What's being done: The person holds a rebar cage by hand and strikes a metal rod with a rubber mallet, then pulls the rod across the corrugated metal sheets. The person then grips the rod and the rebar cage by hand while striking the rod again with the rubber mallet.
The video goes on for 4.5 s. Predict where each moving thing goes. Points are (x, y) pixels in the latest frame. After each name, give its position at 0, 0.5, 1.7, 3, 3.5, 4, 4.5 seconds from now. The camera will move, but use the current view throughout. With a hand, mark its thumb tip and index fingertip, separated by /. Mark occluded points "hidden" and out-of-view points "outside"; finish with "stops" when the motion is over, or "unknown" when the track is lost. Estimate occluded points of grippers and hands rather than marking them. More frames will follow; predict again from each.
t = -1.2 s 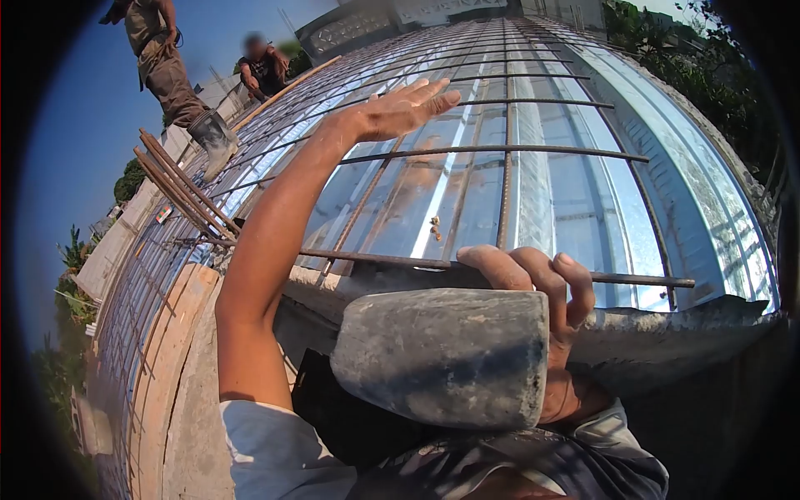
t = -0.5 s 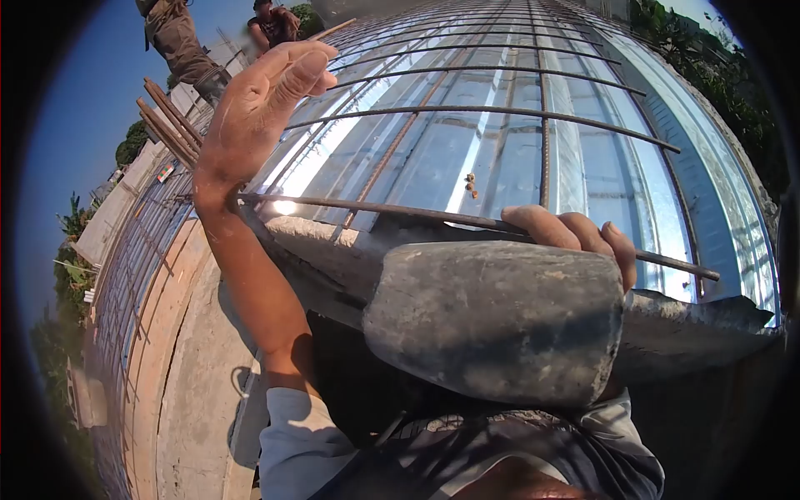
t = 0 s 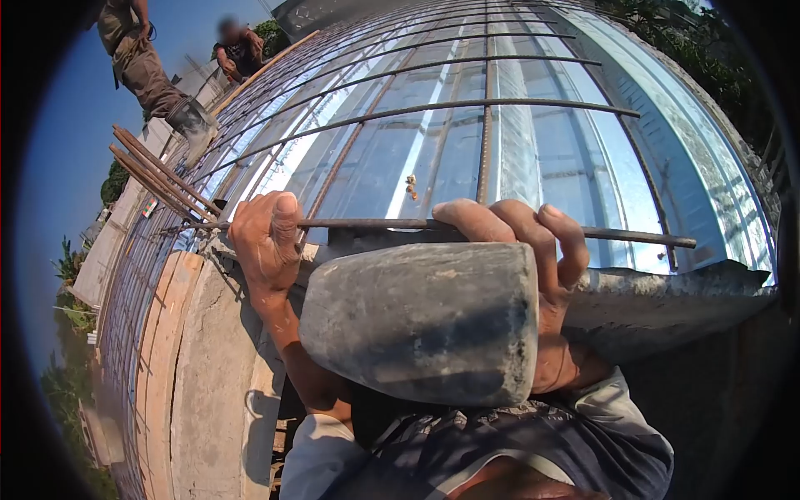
left hand: (286, 200)/(287, 220) (263, 99)/(306, 99) (259, 216)/(267, 231) (269, 124)/(274, 118) (265, 102)/(236, 71) unknown
right hand: (422, 274)/(438, 246) (433, 318)/(434, 251) (435, 319)/(437, 265) (426, 302)/(432, 257) (426, 301)/(431, 255) (431, 301)/(436, 257) (416, 307)/(427, 253)

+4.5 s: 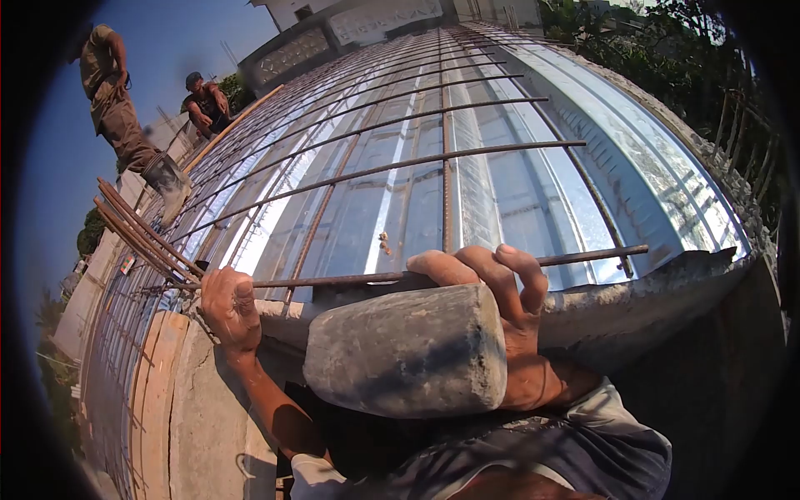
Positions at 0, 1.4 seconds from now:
rubber mallet: (406, 351) (477, 401)
left hand: (242, 283)/(246, 291) (223, 274)/(230, 285)
right hand: (400, 347)/(404, 300) (389, 475)/(377, 460)

